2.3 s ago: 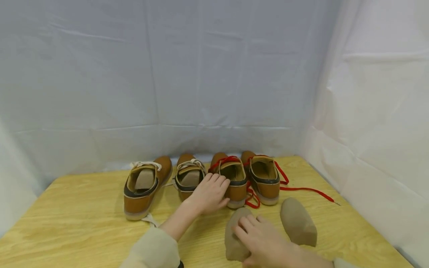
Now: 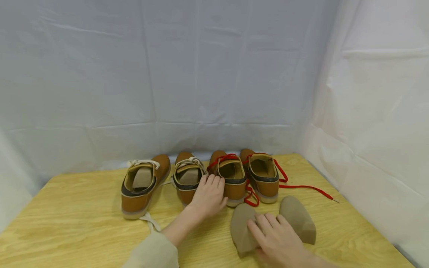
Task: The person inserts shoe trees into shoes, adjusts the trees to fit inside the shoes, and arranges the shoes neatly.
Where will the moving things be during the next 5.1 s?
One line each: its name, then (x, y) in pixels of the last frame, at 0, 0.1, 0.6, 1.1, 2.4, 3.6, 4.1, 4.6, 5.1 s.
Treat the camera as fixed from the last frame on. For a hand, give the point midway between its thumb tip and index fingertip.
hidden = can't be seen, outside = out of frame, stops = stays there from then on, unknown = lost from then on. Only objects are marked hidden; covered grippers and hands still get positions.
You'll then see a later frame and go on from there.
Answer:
beige cardboard shoe tree: (244, 229) (244, 228) (243, 226) (245, 226) (245, 227) (255, 195) (258, 181) (253, 175) (245, 176)
right hand: (247, 230) (248, 228) (243, 228) (244, 226) (244, 225) (258, 195) (260, 181) (255, 174) (247, 173)

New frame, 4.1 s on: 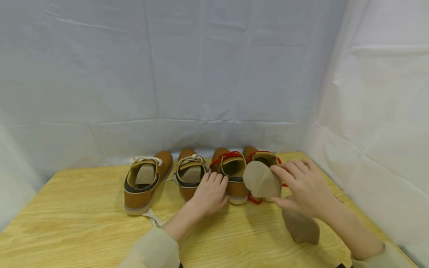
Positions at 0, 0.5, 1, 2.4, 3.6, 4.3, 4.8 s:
beige cardboard shoe tree: (261, 180) (257, 174) (249, 174) (240, 169) (237, 168) stops
right hand: (263, 180) (259, 172) (250, 171) (241, 166) (237, 166) stops

